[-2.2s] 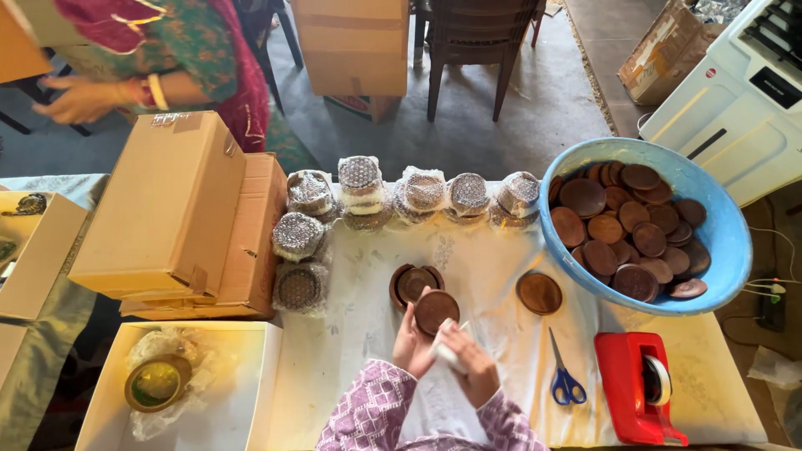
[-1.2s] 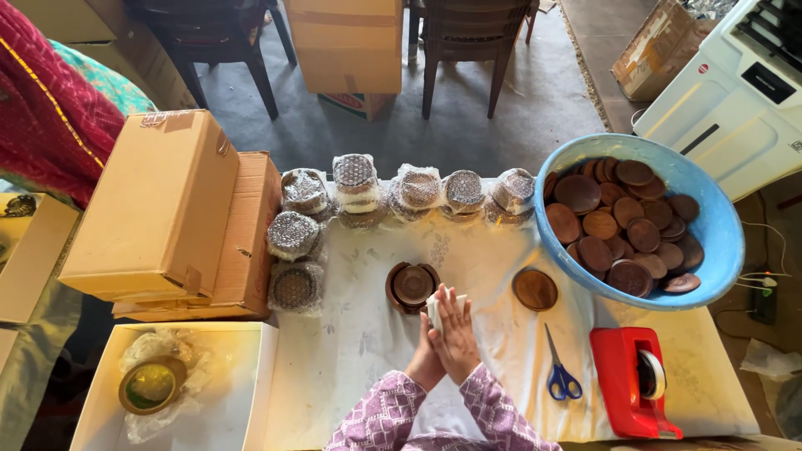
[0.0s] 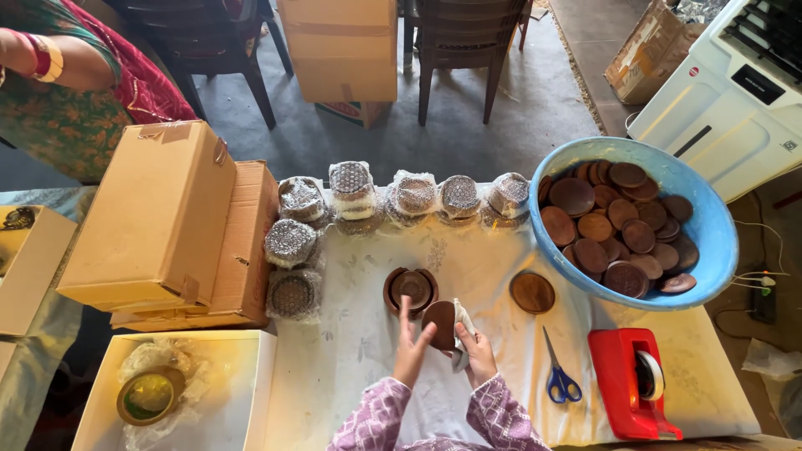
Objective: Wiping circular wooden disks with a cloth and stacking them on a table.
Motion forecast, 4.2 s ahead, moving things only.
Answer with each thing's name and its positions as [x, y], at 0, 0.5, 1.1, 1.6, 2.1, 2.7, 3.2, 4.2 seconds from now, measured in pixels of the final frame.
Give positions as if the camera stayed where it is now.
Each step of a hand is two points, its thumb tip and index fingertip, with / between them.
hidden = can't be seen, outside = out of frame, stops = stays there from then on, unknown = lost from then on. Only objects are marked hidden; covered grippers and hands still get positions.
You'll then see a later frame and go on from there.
white cloth: [462, 331] [439, 315] [431, 319] [449, 334] [452, 315] [445, 313] stops
round wooden disk: [440, 324] [434, 327] [429, 336] [437, 331] [444, 338] [445, 343] [441, 339] [439, 343]
left hand: [437, 327]/[402, 296] [417, 318]/[443, 304] [418, 322]/[441, 306] [446, 338]/[439, 305] [432, 333]/[438, 313] [416, 325]/[451, 318] [404, 324]/[444, 312] [427, 327]/[438, 312]
right hand: [462, 323]/[450, 319] [445, 330]/[444, 303] [432, 335]/[433, 305] [450, 324]/[438, 317] [450, 323]/[458, 304] [447, 328]/[453, 298] [446, 340]/[449, 309] [448, 325]/[454, 313]

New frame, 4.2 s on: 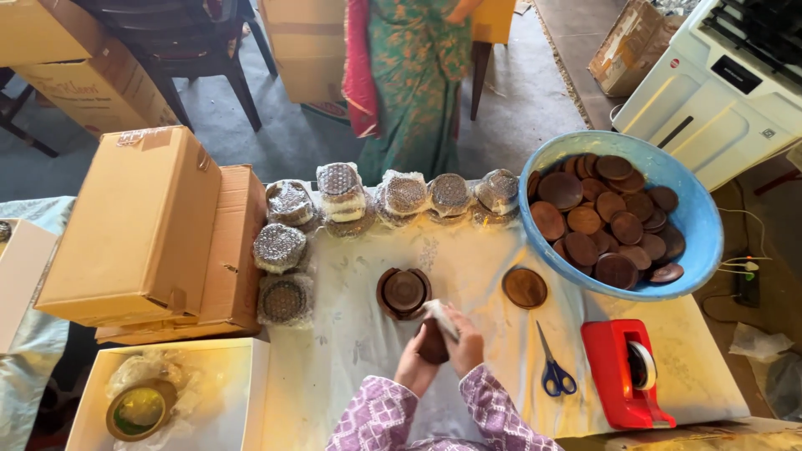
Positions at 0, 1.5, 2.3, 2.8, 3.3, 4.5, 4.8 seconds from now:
white cloth: [439, 314] [451, 305] [443, 305] [448, 308] [419, 329] [434, 302] [451, 317]
left hand: [421, 326]/[431, 310] [440, 330]/[441, 312] [443, 337]/[432, 308] [421, 320]/[432, 306] [385, 312]/[420, 301] [458, 351]/[442, 309] [452, 353]/[419, 310]
right hand: [442, 323]/[448, 310] [451, 312]/[455, 302] [456, 310]/[443, 301] [453, 312]/[449, 306] [426, 348]/[429, 317] [461, 309]/[434, 305] [453, 326]/[444, 317]

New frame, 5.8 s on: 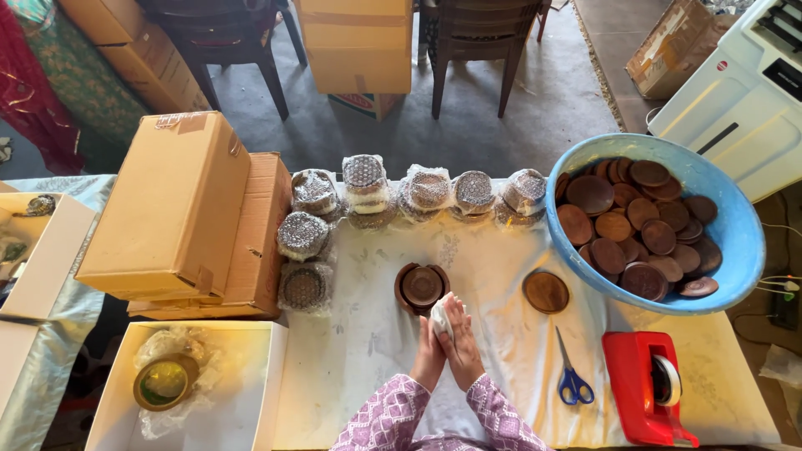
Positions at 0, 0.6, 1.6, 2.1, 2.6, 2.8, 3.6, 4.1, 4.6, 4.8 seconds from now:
white cloth: [440, 317] [469, 324] [494, 327] [547, 300] [533, 284] [532, 287] [507, 329] [530, 324] [507, 333] [510, 330]
round wooden disk: [455, 332] [459, 341] [419, 280] stops
round wooden disk: [545, 291] [545, 291] [545, 291] [545, 291] [542, 285] [542, 286] [510, 331] [504, 328] [499, 341] [497, 341]
left hand: [418, 317]/[447, 301] [475, 356]/[461, 313] [439, 313]/[425, 278] [402, 352]/[390, 328] [380, 354]/[372, 336] [393, 356]/[389, 339] [426, 308]/[424, 261] [511, 299]/[507, 264] [437, 357]/[437, 342] [424, 343]/[427, 333]
right hand: [439, 332]/[445, 301] [472, 326]/[461, 320] [492, 333]/[498, 325] [543, 305]/[553, 302] [520, 291]/[541, 271] [524, 299]/[537, 276] [494, 343]/[510, 314] [522, 327]/[531, 317] [500, 343]/[519, 309] [502, 336]/[510, 323]

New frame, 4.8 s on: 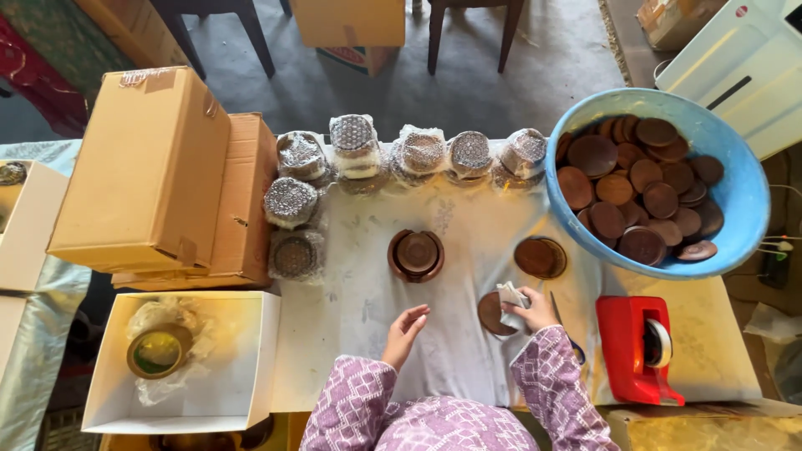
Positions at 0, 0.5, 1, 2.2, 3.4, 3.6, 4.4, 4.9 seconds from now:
white cloth: [511, 302] [426, 287] [427, 271] [414, 303] [430, 299] [447, 284] [462, 263] [441, 286]
round wooden disk: [497, 313] [473, 310] [441, 307] [424, 281] [430, 279] [442, 285] [443, 292] [432, 292]
left hand: [424, 317]/[426, 306] [418, 273]/[446, 262] [426, 280]/[459, 271] [398, 266]/[432, 253] [409, 265]/[436, 250] [443, 280]/[448, 255] [430, 287]/[442, 272] [397, 280]/[446, 267]
right hand: [503, 309]/[511, 295] [427, 297]/[436, 261] [430, 279]/[430, 249] [412, 331]/[409, 293] [423, 324]/[428, 282] [449, 299]/[454, 261] [457, 278]/[464, 254] [438, 302]/[441, 267]

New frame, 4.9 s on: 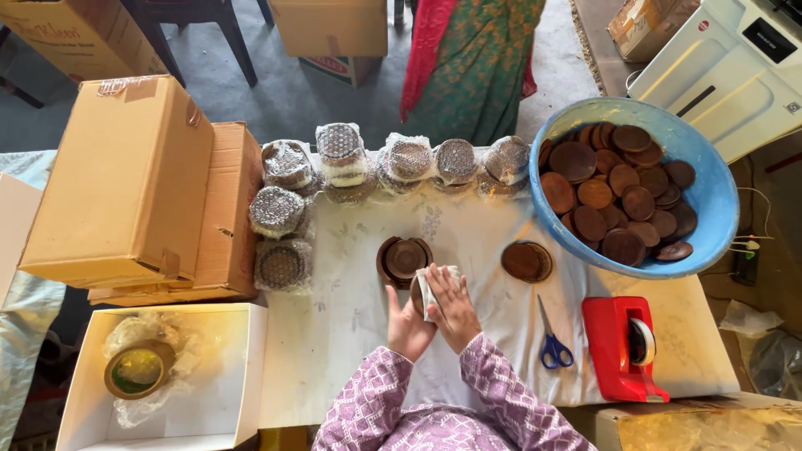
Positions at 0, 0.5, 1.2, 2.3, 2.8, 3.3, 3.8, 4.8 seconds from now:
white cloth: [430, 289] [425, 298] [459, 293] [430, 309] [429, 293] [443, 273] [448, 302] [435, 284]
round wooden disk: [421, 296] [426, 284] [437, 300] [423, 293] [431, 278] [444, 290] [427, 295] hidden
left hand: [386, 285]/[434, 271] [381, 283]/[423, 266] [424, 301]/[404, 277] [379, 290]/[426, 283] [408, 283]/[428, 272] [436, 297]/[448, 282] [442, 309]/[405, 264] [410, 296]/[439, 281]
right hand: [427, 305]/[429, 271] [424, 315]/[428, 278] [463, 284]/[452, 274] [423, 334]/[419, 303] [420, 319]/[423, 282] [453, 288]/[454, 258] [447, 293]/[439, 285] [435, 302]/[441, 267]

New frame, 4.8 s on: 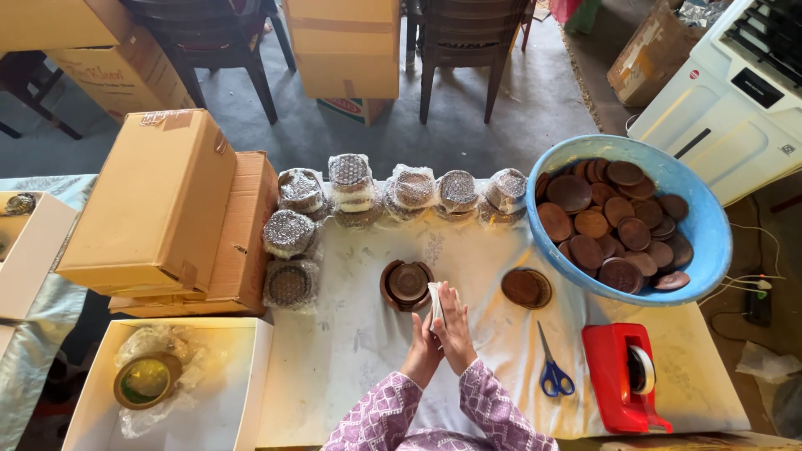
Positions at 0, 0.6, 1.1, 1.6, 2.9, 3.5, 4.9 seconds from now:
white cloth: [436, 302] [437, 320] [448, 318] [436, 318] [473, 328] [472, 344] [472, 343]
round wooden disk: hidden hidden [439, 335] [422, 337] [412, 311] [415, 271] [415, 275]
left hand: [411, 313]/[441, 301] [401, 322]/[442, 314] [457, 360]/[447, 329] [418, 331]/[429, 320] [402, 321]/[394, 319] [423, 296]/[417, 272] [428, 311]/[410, 246]
right hand: [435, 319]/[442, 286] [427, 352]/[428, 314] [457, 318]/[444, 311] [439, 333]/[441, 306] [481, 324]/[483, 312] [480, 334]/[478, 328] [480, 333]/[477, 326]

